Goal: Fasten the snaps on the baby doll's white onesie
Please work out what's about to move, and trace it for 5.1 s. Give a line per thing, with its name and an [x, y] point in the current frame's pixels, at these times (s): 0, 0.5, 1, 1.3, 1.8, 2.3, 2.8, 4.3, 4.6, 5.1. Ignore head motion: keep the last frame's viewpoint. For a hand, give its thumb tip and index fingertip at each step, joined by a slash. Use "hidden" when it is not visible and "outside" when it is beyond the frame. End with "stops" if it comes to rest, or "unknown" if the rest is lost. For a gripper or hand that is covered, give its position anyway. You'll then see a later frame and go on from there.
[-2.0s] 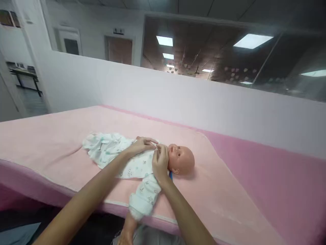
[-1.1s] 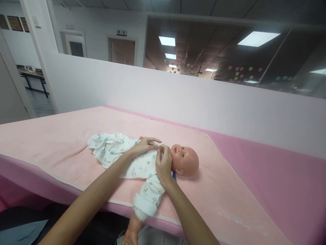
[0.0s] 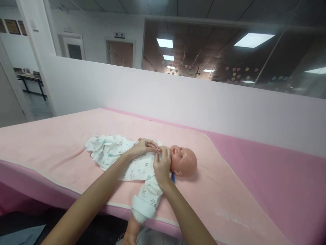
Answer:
left hand: [157, 150]/[159, 147] [157, 148]/[158, 148] [143, 155]/[149, 150] [144, 155]/[148, 151] [144, 157]/[150, 151] [145, 154]/[148, 147] [145, 159]/[151, 150] [130, 157]/[134, 155] [131, 155]/[132, 156] [130, 157]/[131, 155]
right hand: [158, 151]/[156, 148] [159, 152]/[155, 149] [161, 155]/[154, 150] [154, 155]/[150, 150] [148, 155]/[147, 152] [149, 155]/[148, 153] stops

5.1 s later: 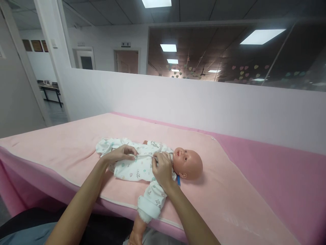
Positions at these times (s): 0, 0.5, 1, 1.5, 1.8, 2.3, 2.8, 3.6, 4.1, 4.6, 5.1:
pen with blue cap: [179, 184] [179, 184] [179, 184] [179, 184] [179, 184] [179, 184] [179, 184] [179, 184] [182, 189] [185, 194] [191, 206]
left hand: [136, 159]/[137, 157] [137, 156]/[136, 154] [135, 159]/[136, 156] [137, 157]/[138, 155] [136, 157]/[137, 157] [136, 160]/[139, 157] [137, 161]/[140, 156] [138, 156]/[138, 154] [134, 155]/[137, 154] [157, 142]/[158, 144] [165, 155]/[164, 154]
right hand: [155, 158]/[153, 158] [155, 158]/[153, 159] [155, 158]/[153, 159] [155, 157]/[153, 158] [155, 157]/[153, 158] [155, 158]/[153, 158] [155, 158]/[153, 158] [155, 158]/[153, 159] [165, 170]/[161, 169] [188, 203]/[184, 193] [195, 212]/[195, 214]

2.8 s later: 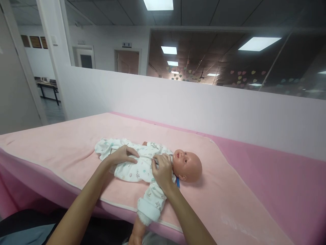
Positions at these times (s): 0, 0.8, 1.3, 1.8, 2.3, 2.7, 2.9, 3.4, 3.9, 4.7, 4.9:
pen with blue cap: [178, 185] [178, 185] [181, 191] [185, 196] [190, 209] [184, 177] [169, 151] [160, 151] hidden hidden hidden
left hand: [137, 162]/[139, 157] [138, 157]/[138, 156] [134, 157]/[137, 155] [158, 144]/[159, 146] [165, 157]/[164, 156] [159, 143]/[160, 144] [159, 143]/[159, 145] [156, 139]/[157, 140] [157, 144]/[152, 150] stops
right hand: [155, 159]/[153, 160] [155, 159]/[153, 161] [166, 173]/[161, 171] [187, 205]/[184, 196] [194, 215]/[194, 217] [194, 179]/[191, 182] [175, 150]/[173, 153] [164, 152]/[162, 153] [184, 151]/[183, 153] [196, 154]/[186, 156] [197, 154]/[188, 156]

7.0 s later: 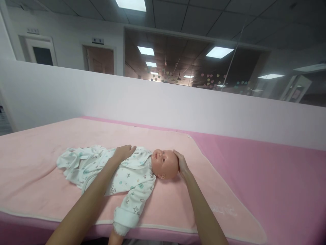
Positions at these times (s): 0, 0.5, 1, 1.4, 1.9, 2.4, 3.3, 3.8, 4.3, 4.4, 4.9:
left hand: [135, 147]/[131, 153] [136, 147]/[131, 152] [136, 147]/[131, 152] [136, 147]/[131, 152] [135, 147]/[131, 153] [135, 147]/[131, 152] [144, 161]/[146, 158] [144, 161]/[147, 157] [136, 143]/[138, 143] [136, 142]/[138, 146] [139, 143]/[141, 149]
right hand: [174, 150]/[169, 151] [175, 149]/[171, 150] [175, 149]/[171, 150] [176, 148]/[173, 149] [176, 148]/[172, 149] [175, 148]/[169, 151] [171, 147]/[170, 150] [149, 157]/[150, 160] [144, 149]/[143, 152] [142, 148]/[142, 149] [152, 147]/[151, 152]

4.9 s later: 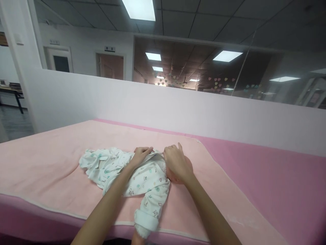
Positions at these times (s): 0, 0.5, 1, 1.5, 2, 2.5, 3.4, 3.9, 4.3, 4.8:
pen with blue cap: [162, 154] [160, 151] [159, 154] [159, 157] [190, 194] [178, 197] [175, 187] stops
left hand: [153, 148]/[154, 154] [150, 153]/[153, 149] [146, 154]/[151, 153] [146, 156]/[150, 155] [158, 159]/[160, 158] [159, 161]/[161, 160] [156, 156]/[157, 154] [158, 159]/[158, 158] [158, 159]/[158, 160] [155, 169]/[159, 164]
right hand: [167, 152]/[166, 157] [173, 146]/[172, 154] [172, 154]/[171, 161] [173, 154]/[171, 161] [203, 206]/[199, 207] [186, 206]/[183, 212] [158, 168]/[155, 166] [157, 164]/[155, 163] stops

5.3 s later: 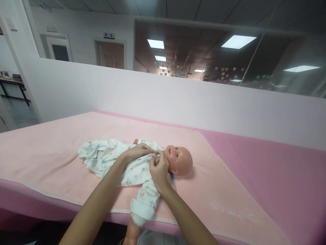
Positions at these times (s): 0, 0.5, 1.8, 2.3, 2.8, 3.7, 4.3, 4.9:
left hand: [154, 152]/[153, 158] [153, 153]/[154, 150] [152, 157]/[156, 152] [152, 157]/[158, 153] [153, 156]/[157, 152] [151, 155]/[157, 151] [152, 154]/[156, 152] [151, 144]/[152, 143]
right hand: [155, 157]/[154, 153] [155, 156]/[153, 154] [156, 156]/[152, 153] [156, 155]/[152, 153] [157, 156]/[152, 153] [156, 158]/[154, 151] [156, 157]/[153, 152] [141, 157]/[138, 155]

